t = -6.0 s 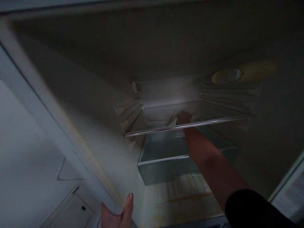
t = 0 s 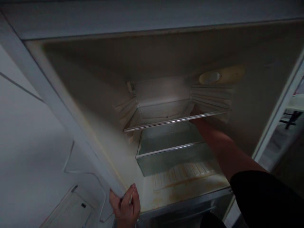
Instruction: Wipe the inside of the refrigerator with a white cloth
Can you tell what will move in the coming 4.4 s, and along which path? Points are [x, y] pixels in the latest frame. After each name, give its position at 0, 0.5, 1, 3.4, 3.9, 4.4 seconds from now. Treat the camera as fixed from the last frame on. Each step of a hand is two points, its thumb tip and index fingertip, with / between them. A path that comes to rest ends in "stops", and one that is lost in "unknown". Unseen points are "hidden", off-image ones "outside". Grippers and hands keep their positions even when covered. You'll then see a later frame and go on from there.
white cloth: hidden [190, 116] [170, 137] [152, 141] [188, 129] [167, 140]
left hand: [134, 189]/[138, 189] [134, 191]/[135, 187] [136, 190]/[137, 186] [136, 191]/[139, 185] [136, 190]/[143, 184] [137, 190]/[143, 184]

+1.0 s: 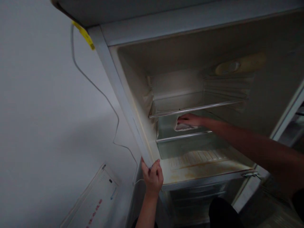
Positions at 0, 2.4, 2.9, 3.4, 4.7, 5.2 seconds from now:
white cloth: [184, 125] [167, 129] [199, 119] [180, 129] [165, 156] [167, 165]
left hand: [157, 165]/[158, 161] [157, 165]/[160, 161] [157, 165]/[163, 161] [157, 166]/[162, 161] [159, 165]/[152, 158] [161, 168]/[144, 160]
right hand: [178, 122]/[176, 124] [162, 129]/[159, 126] [200, 117]/[202, 118] [173, 132]/[171, 129] [169, 157]/[162, 149] unknown

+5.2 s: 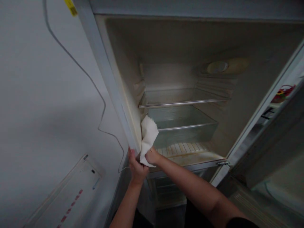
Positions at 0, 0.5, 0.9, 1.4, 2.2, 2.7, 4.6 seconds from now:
white cloth: [153, 156] [154, 163] [199, 147] [219, 143] [179, 141] [182, 153] [157, 162]
clear plastic crisper drawer: [181, 130] [181, 130] [181, 130] [181, 130] [180, 130] [185, 141] [188, 166]
left hand: [147, 158]/[130, 151] [145, 155]/[131, 150] [145, 156]/[129, 151] [145, 155]/[129, 150] [145, 155]/[130, 150] [147, 158]/[132, 151] [171, 181]/[168, 179]

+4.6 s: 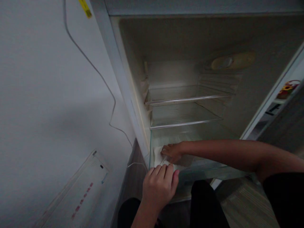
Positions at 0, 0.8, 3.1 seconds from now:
white cloth: [161, 156] [165, 144] [195, 143]
left hand: [177, 171]/[174, 170] [183, 180]/[174, 177] [183, 180]/[175, 174]
right hand: [168, 163]/[161, 155] [160, 156]/[157, 143] [206, 168]/[188, 142]

